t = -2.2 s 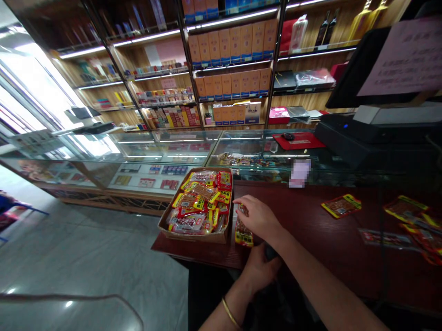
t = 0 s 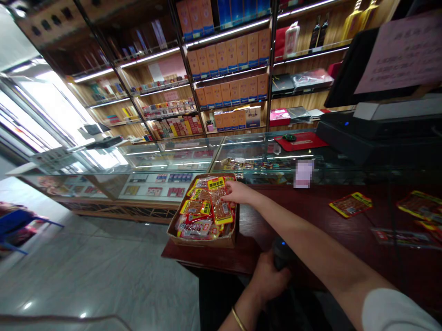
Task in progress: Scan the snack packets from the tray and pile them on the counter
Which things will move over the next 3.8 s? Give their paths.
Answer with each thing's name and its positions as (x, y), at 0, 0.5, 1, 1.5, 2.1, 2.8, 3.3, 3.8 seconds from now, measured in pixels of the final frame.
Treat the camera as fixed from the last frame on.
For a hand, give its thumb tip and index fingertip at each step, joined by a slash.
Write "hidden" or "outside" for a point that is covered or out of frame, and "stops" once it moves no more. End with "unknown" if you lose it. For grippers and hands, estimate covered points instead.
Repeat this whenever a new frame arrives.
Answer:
black handheld barcode scanner: (281, 252) (276, 247) (280, 243) (279, 243) (296, 247) (292, 244) (292, 240) (292, 236)
yellow and red snack packet: (221, 204) (227, 211) (227, 211) (227, 211) (227, 211) (227, 211) (227, 211) hidden
yellow and red snack packet: (350, 204) (350, 204) (319, 218) (313, 225) (314, 226) (318, 230) (247, 207) (238, 212)
left hand: (290, 272)/(291, 262) (286, 267)/(285, 262) (285, 264)/(284, 262) (290, 261)/(283, 260) (306, 270)/(299, 267) (301, 262)/(297, 262) unknown
right hand: (219, 202)/(219, 198) (248, 200)/(253, 194) (317, 230)/(313, 225) (321, 237)/(324, 219) (325, 238)/(329, 218) (329, 239)/(325, 226) (252, 222)/(249, 203) (253, 224)/(254, 203)

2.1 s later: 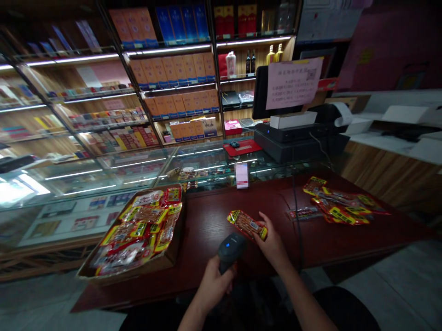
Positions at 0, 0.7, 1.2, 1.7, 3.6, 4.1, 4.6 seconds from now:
black handheld barcode scanner: (231, 249) (228, 247) (229, 243) (231, 239) (203, 301) (225, 246) (223, 249)
yellow and red snack packet: (247, 224) (249, 227) (176, 222) (165, 229) stops
slim clear snack packet: (305, 213) (305, 213) (305, 213) (305, 213) (305, 213) (283, 218) (243, 221)
right hand: (256, 233)/(259, 214) (258, 233)/(257, 222) (184, 236)/(185, 217) (184, 238)/(190, 216) (182, 226)/(185, 214) (257, 231)/(264, 220) (246, 230)/(252, 218)

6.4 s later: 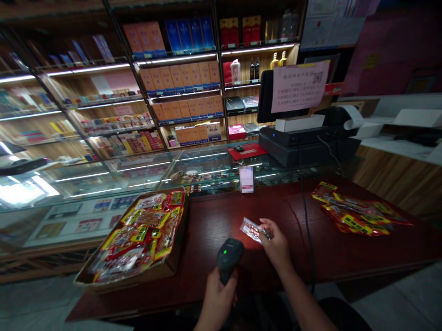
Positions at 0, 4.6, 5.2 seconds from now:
slim clear snack packet: (256, 231) (142, 258) (145, 254)
right hand: (261, 232)/(261, 221) (163, 255)/(156, 248) (152, 246)/(155, 237)

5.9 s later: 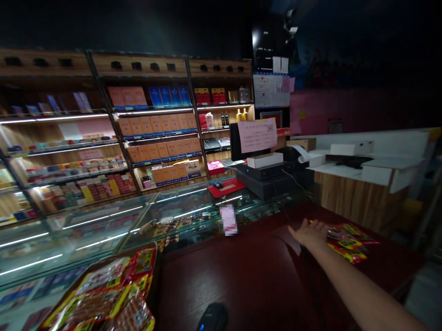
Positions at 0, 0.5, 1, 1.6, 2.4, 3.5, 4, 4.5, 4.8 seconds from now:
black handheld barcode scanner: hidden (213, 326) outside outside outside outside outside outside outside
yellow and red snack packet: (319, 228) (278, 236) (265, 254) (242, 290) (244, 285) (252, 279) outside outside outside
right hand: (289, 224)/(306, 218) (276, 249)/(286, 239) (253, 280)/(256, 266) (257, 293)/(257, 277) (261, 302)/(252, 274) (260, 296)/(255, 279) outside/(140, 327) (183, 273)/(189, 261) (268, 271)/(276, 257)

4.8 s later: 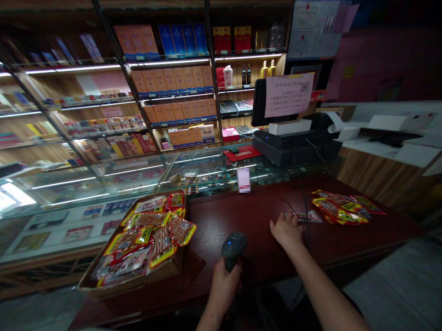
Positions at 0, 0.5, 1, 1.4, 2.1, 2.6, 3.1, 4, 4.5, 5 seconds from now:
slim clear snack packet: (307, 217) (262, 227) (258, 232) (257, 231) (258, 227) (214, 219) (164, 236) stops
yellow and red snack packet: hidden hidden hidden hidden hidden hidden hidden (272, 224) (262, 229) (259, 227)
right hand: (273, 220)/(281, 212) (273, 224)/(258, 214) (265, 231)/(262, 217) (261, 232)/(263, 227) (265, 229)/(262, 224) (222, 223)/(216, 217) (189, 224)/(190, 215) (259, 233)/(260, 219) (273, 232)/(266, 219) (267, 235)/(266, 222)

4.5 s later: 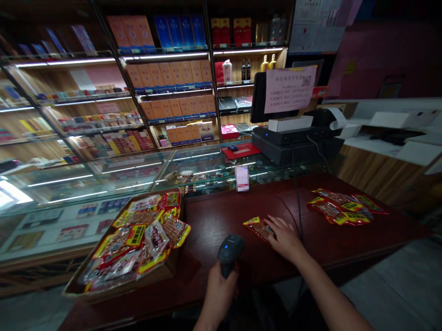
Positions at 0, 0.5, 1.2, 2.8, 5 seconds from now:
black handheld barcode scanner: (230, 251) (234, 253) (233, 259) hidden (219, 261)
yellow and red snack packet: (260, 228) (257, 227) (253, 229) (147, 227) (147, 227)
yellow and red snack packet: hidden hidden hidden (323, 196) (204, 214)
left hand: (237, 268)/(236, 269) (240, 270)/(238, 275) (242, 277)/(238, 280) unknown
right hand: (271, 232)/(264, 219) (264, 235)/(263, 222) (263, 237)/(260, 224) (299, 196)/(308, 192) (204, 212)/(204, 206)

